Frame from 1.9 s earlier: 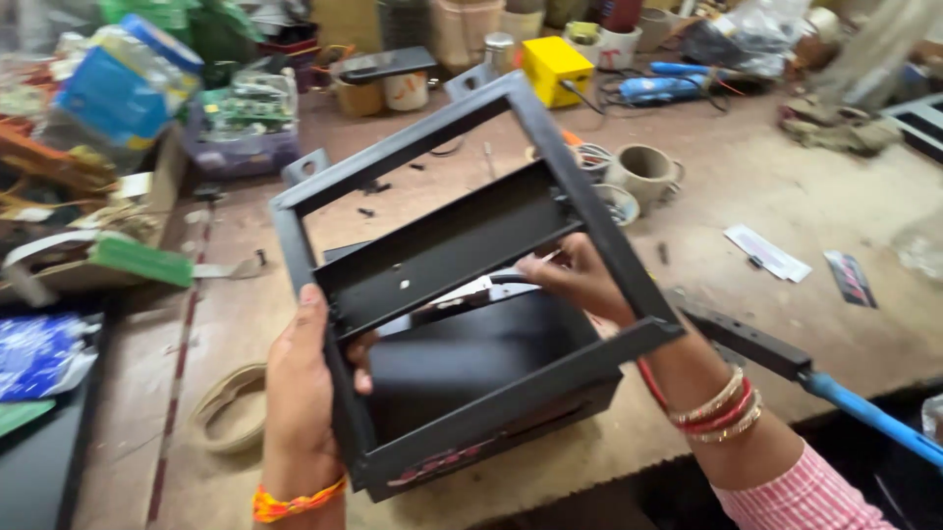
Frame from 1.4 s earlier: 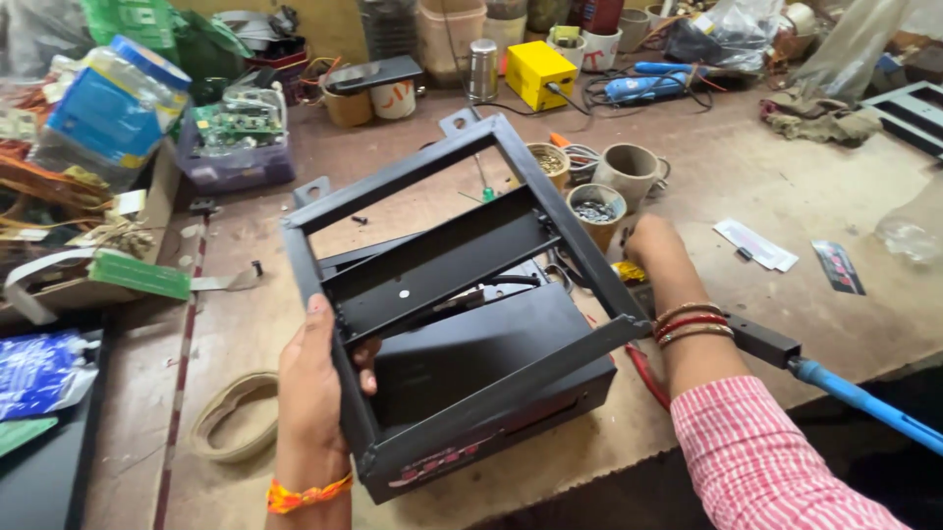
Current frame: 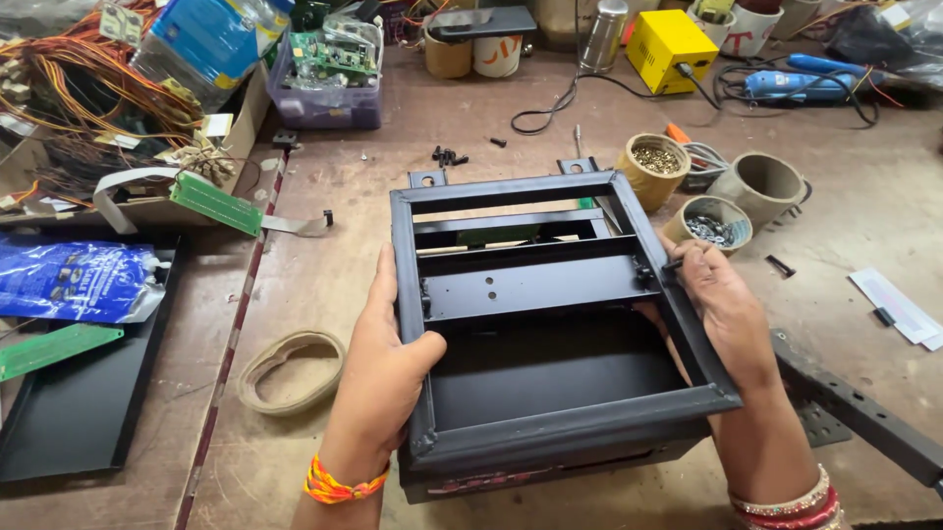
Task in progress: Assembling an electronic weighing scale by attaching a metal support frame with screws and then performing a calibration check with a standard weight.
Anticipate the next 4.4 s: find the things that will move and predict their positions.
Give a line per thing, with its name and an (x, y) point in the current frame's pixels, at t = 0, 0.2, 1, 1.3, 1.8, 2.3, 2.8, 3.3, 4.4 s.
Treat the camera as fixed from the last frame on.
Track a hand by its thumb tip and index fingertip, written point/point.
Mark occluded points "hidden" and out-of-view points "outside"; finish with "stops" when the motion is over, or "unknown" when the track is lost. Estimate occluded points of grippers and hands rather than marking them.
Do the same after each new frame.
black metal support frame: (545, 299) (546, 297) (547, 299) (548, 300) (544, 305) (545, 316) (545, 317) (547, 317) (542, 324)
black socket screw: (673, 265) (672, 264) (668, 265) (666, 267) (586, 274) (491, 282) (489, 292) hidden hidden
right hand: (702, 250)/(676, 259) (702, 247)/(675, 254) (698, 247)/(676, 259) (694, 251)/(672, 259) (718, 226)/(707, 214) (514, 272)/(491, 258) (498, 291)/(485, 287) (478, 302)/(503, 276) (484, 307)/(495, 287)

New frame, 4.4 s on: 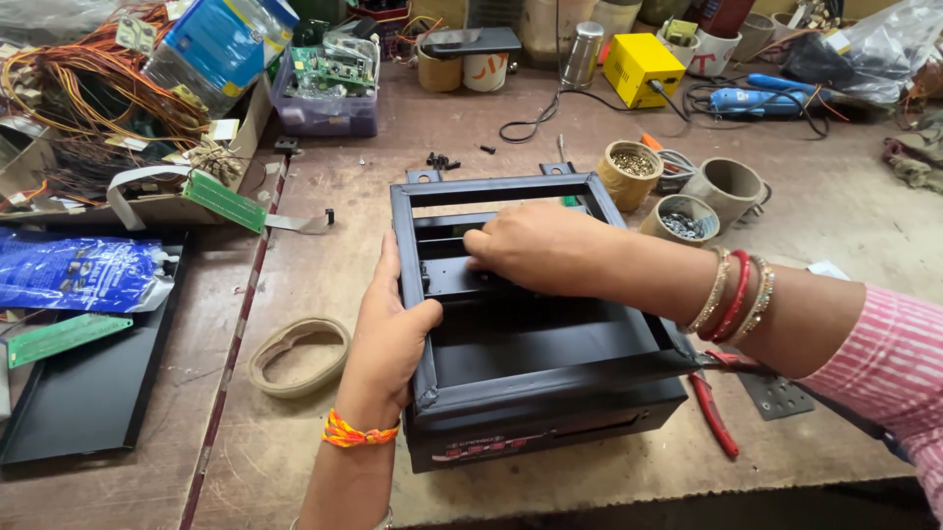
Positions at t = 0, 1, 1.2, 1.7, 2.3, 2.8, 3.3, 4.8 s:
right hand: (482, 272)/(491, 256) (472, 274)/(491, 255) (479, 273)/(521, 263) (471, 280)/(504, 257) (468, 275)/(492, 257) (466, 270)/(509, 262) (474, 274)/(480, 258) (473, 272)/(499, 260)

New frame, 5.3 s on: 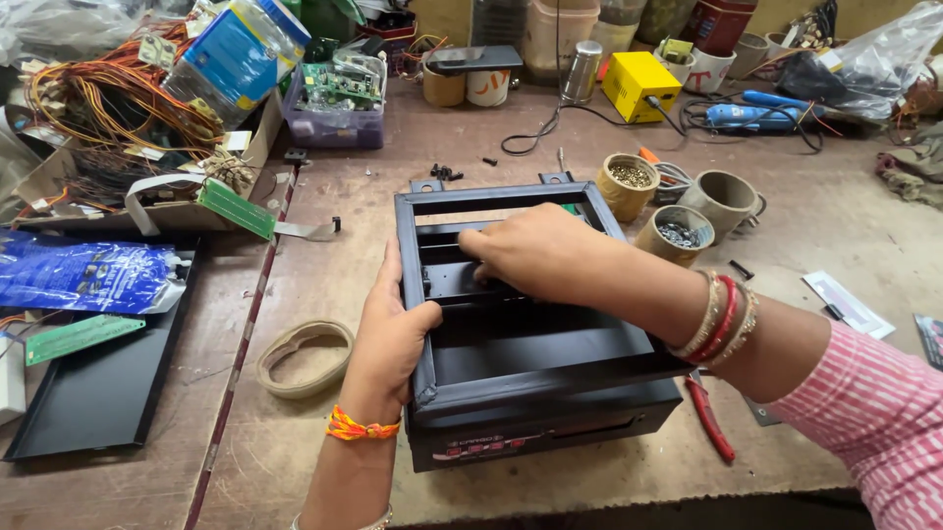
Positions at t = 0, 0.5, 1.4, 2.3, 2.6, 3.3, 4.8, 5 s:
black socket screw: (741, 269) (741, 269) (741, 269) (515, 264) (496, 268) hidden hidden hidden
right hand: (476, 280)/(496, 256) (480, 272)/(487, 260) (628, 196)/(643, 183) (519, 262)/(509, 258) (500, 266)/(495, 260) (505, 281)/(502, 269) (469, 276)/(500, 270) (479, 281)/(507, 267)

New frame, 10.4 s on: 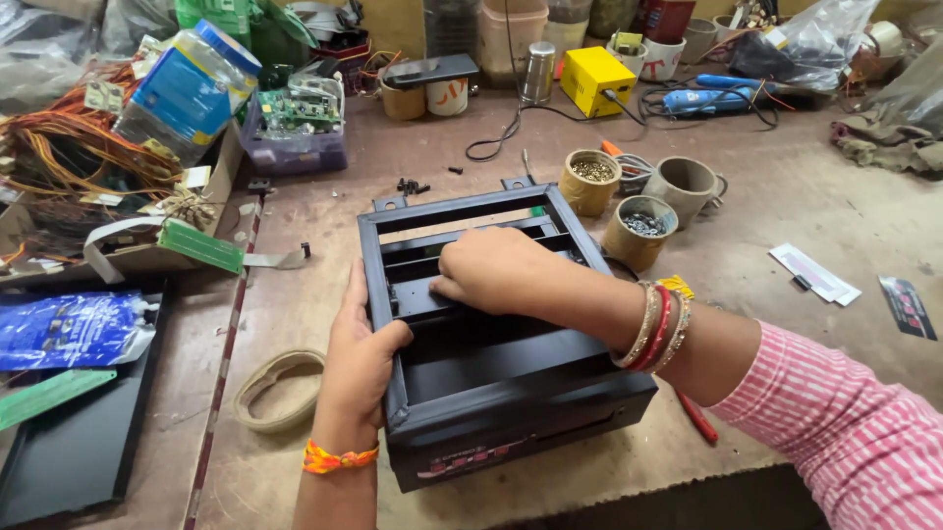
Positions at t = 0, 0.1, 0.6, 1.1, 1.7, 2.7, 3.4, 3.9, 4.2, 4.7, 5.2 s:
black metal support frame: (492, 294) (496, 287) (499, 292) (502, 277) (496, 293) (492, 290) (493, 290) (494, 291) (491, 291) (490, 288) (496, 283)
orange T-handle hex key: (610, 149) (610, 149) (614, 142) (583, 150) (462, 180) (430, 181) (448, 180) (451, 183) (452, 177) (457, 342) (455, 338)
right hand: (436, 295)/(470, 289) (468, 207)/(503, 216) (612, 147)/(629, 139) unknown

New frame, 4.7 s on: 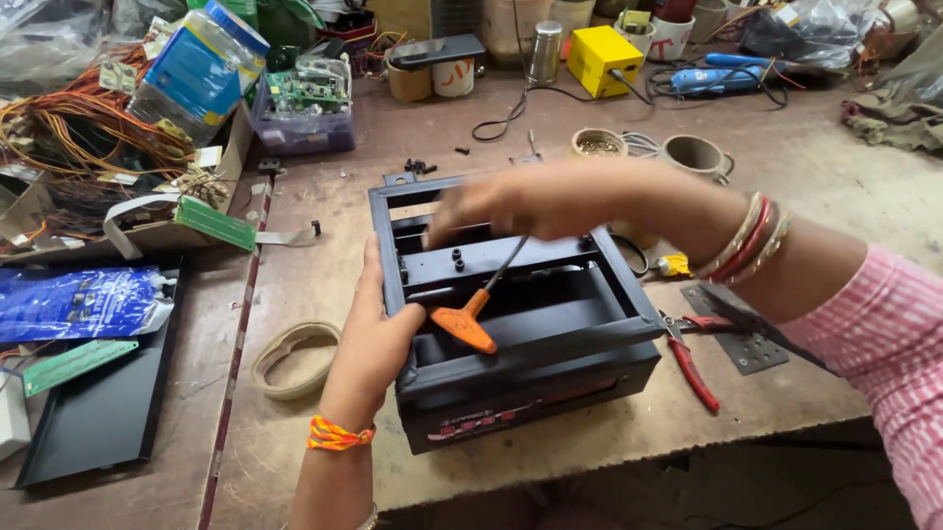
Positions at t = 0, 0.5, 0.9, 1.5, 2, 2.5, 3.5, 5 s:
orange T-handle hex key: (469, 319) (468, 315) (495, 131) (461, 143) (460, 161) (445, 146) (458, 231) (478, 145)
left hand: (418, 310)/(375, 235) (415, 299)/(372, 236) (421, 312)/(377, 245) (421, 314)/(380, 244) (420, 316)/(381, 249) (417, 317)/(380, 244) (579, 367)/(523, 365) (419, 327)/(405, 270)
right hand: (517, 231)/(427, 242) (483, 316)/(450, 317) (477, 158)/(450, 117) (439, 151)/(427, 117) (440, 170)/(397, 130) (461, 125)/(426, 150) (412, 177)/(435, 160) (602, 253)/(589, 206)

